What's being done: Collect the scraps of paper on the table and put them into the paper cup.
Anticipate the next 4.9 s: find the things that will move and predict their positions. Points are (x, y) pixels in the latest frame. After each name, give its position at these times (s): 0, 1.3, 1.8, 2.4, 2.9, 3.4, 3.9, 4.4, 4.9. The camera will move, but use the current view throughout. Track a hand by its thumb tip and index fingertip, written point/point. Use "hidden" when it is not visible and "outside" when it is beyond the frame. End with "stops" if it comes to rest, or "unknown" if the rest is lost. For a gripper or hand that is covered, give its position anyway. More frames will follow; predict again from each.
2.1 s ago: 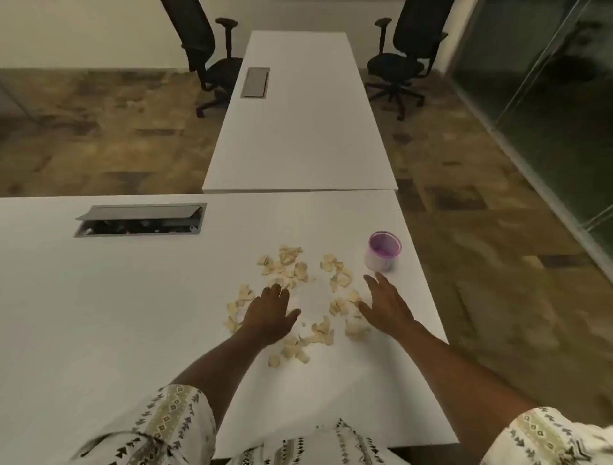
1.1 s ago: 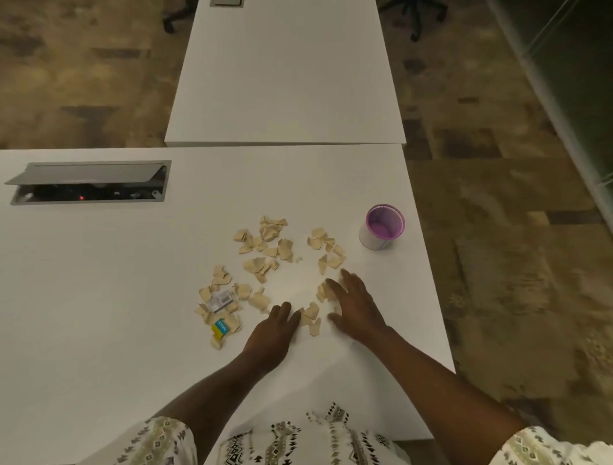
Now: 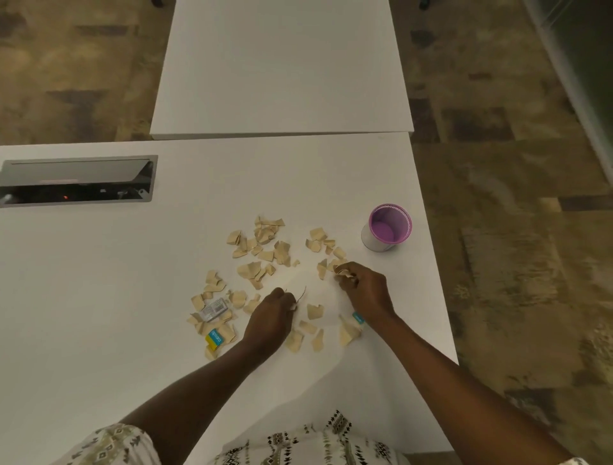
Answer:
small blue printed paper scrap: (358, 317) (358, 317) (358, 317) (370, 287) (380, 263) (390, 220) (385, 229) stops
left hand: (291, 304)/(294, 305) (365, 229)/(384, 226) (314, 329)/(317, 297) (310, 325)/(319, 308) (330, 272)/(333, 275) (378, 222)/(382, 215) (332, 271)/(328, 257) (241, 361)/(211, 329) (233, 352)/(226, 319)
right hand: (345, 279)/(338, 272) (403, 236)/(404, 225) (351, 338)/(356, 299) (352, 323)/(343, 319) (372, 264)/(371, 256) (391, 225)/(386, 209) (354, 265)/(357, 251) (287, 345)/(310, 310) (262, 322)/(255, 312)

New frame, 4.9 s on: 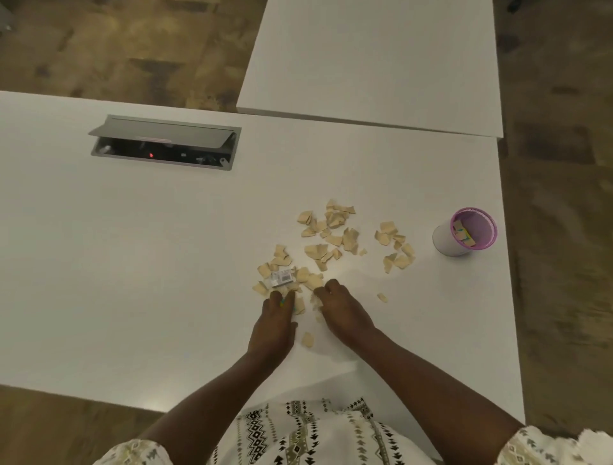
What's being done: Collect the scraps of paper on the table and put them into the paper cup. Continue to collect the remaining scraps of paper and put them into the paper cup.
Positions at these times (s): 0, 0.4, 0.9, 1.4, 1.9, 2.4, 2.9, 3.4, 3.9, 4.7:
blue and yellow paper scrap: (283, 308) (286, 307) (285, 307) (292, 317) stops
left hand: (294, 325)/(291, 293) (297, 319)/(278, 285) (292, 313)/(271, 281) (283, 332)/(268, 303) (276, 322)/(274, 300) (268, 307)/(272, 307) (333, 280)/(332, 285) (455, 229)/(450, 231) (468, 220)/(464, 218) (285, 309)/(285, 311)
right hand: (326, 303)/(319, 292) (314, 298)/(295, 264) (294, 317)/(289, 275) (318, 322)/(304, 305) (311, 319)/(298, 298) (341, 295)/(333, 295) (381, 268)/(386, 261) (486, 230)/(486, 229) (498, 225)/(498, 216) (377, 310)/(378, 295)

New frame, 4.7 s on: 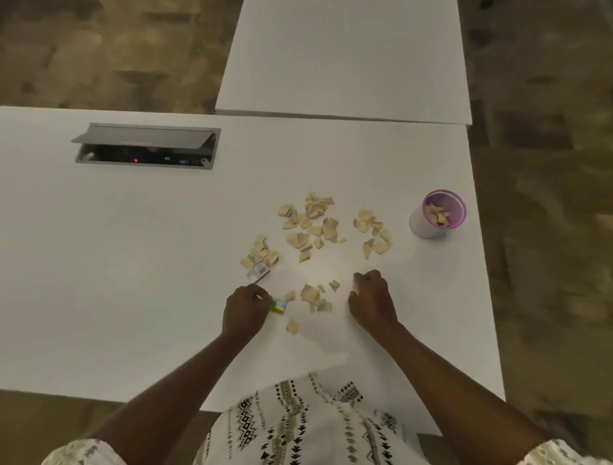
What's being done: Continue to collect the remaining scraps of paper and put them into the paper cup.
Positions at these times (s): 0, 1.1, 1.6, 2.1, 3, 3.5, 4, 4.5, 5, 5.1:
blue and yellow paper scrap: (278, 307) (283, 300) (289, 297) (358, 246) (446, 218) stops
left hand: (268, 297)/(268, 299) (273, 300)/(276, 296) (282, 300)/(281, 298) (346, 246)/(351, 246) (391, 223)/(396, 215) (275, 275)/(272, 262) (264, 271)/(251, 242) (260, 268)/(266, 251) (265, 275)/(256, 267) (258, 269)/(255, 270)
right hand: (357, 294)/(358, 279) (309, 304)/(300, 296) (346, 267)/(346, 268) (438, 217)/(440, 212) (431, 232)/(431, 230) (350, 324)/(356, 323) (298, 277)/(300, 254) (298, 288)/(285, 257) (316, 290)/(307, 286) (321, 285)/(313, 283)

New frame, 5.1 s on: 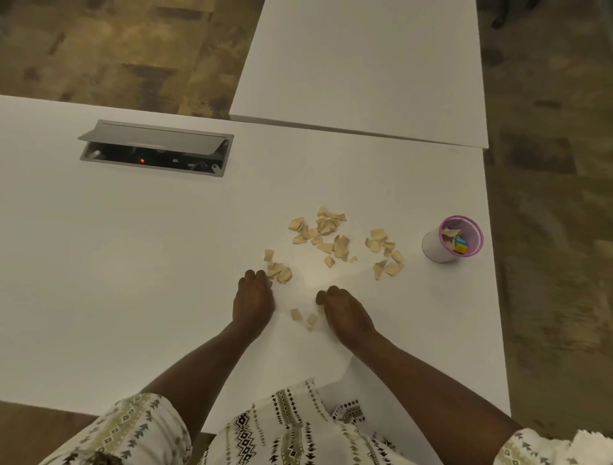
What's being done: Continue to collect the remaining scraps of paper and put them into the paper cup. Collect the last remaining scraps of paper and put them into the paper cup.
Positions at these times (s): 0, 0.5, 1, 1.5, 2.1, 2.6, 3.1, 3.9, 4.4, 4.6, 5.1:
white barcode paper scrap: (276, 286) (294, 280) (395, 244) (459, 221) hidden hidden hidden hidden hidden hidden hidden
large bunch of beige paper scraps: (322, 232) (322, 232) (322, 232) (322, 232) (322, 232) (322, 232) (322, 232) (321, 233) (332, 269) (344, 271) (381, 259)
left hand: (266, 285)/(263, 285) (296, 280)/(295, 286) (403, 243)/(398, 242) (465, 223)/(458, 219) (397, 255)/(393, 252) (326, 297)/(320, 288) (312, 334)/(289, 322) (314, 297)/(298, 261) (305, 293)/(304, 281) (300, 282)/(308, 278) (333, 268)/(340, 261)
right hand: (330, 306)/(323, 303) (360, 285)/(360, 285) (447, 245)/(448, 240) (477, 228)/(477, 228) (427, 258)/(443, 234) (394, 275)/(399, 255) (329, 335)/(322, 325) (327, 253)/(315, 222) (342, 271)/(335, 268) (350, 268)/(343, 264) (374, 260)/(376, 256)

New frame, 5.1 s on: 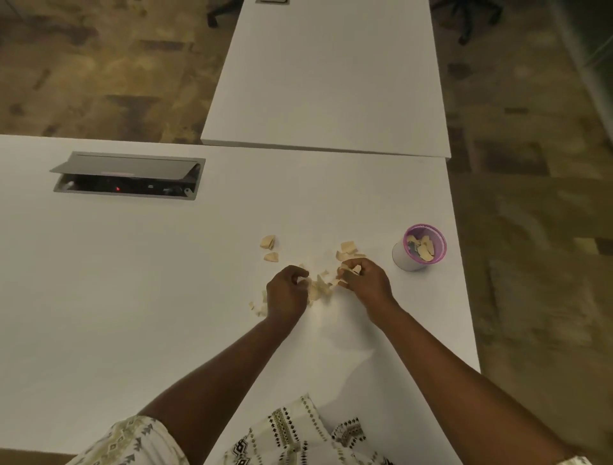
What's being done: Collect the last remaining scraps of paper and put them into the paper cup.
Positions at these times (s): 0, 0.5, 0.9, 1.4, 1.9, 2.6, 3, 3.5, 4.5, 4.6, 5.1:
large bunch of beige paper scraps: (350, 271) (378, 257) (435, 238) (423, 243) (421, 246) (421, 246) (421, 246) (421, 246) (421, 246) (421, 246) hidden
left hand: (301, 284)/(307, 276) (339, 266)/(345, 260) (411, 236)/(417, 229) (414, 231)/(419, 226) (331, 285)/(328, 274) (274, 316)/(252, 288) (281, 278)/(272, 236) (275, 309)/(279, 279) (307, 278)/(316, 277) (329, 265)/(337, 264) (417, 227)/(423, 227)
right hand: (341, 273)/(343, 268) (373, 257)/(374, 250) (429, 240)/(435, 232) (436, 244)/(432, 234) (374, 282)/(376, 265) (308, 292)/(308, 274) (287, 291)/(286, 255) (303, 303)/(286, 283) (354, 274)/(347, 271) (379, 261)/(371, 256) (440, 246)/(429, 240)

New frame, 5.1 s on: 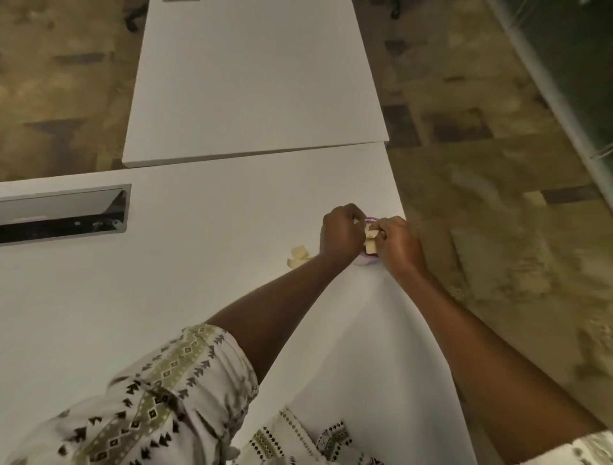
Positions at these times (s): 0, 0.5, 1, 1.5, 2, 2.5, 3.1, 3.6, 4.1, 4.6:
small bunch of beige paper scraps: (299, 257) (299, 257) (299, 257) (299, 257) (297, 268) (305, 278) (303, 291) (310, 275) (378, 233) (367, 242)
left hand: (357, 224)/(363, 222) (359, 219)/(371, 216) (316, 258)/(316, 249) (261, 307)/(259, 297) (265, 345)/(232, 312) (264, 341)/(268, 315) (264, 325)/(261, 320) (265, 302)/(270, 299) (347, 241)/(352, 239) (358, 246)/(360, 220)
right hand: (385, 237)/(374, 232) (392, 234)/(382, 228) (345, 266)/(357, 233) (345, 252)/(360, 248) (294, 282)/(291, 245) (311, 290)/(294, 272) (314, 290)/(301, 284) (311, 274)/(305, 266) (383, 237)/(379, 225) (374, 249)/(373, 226)

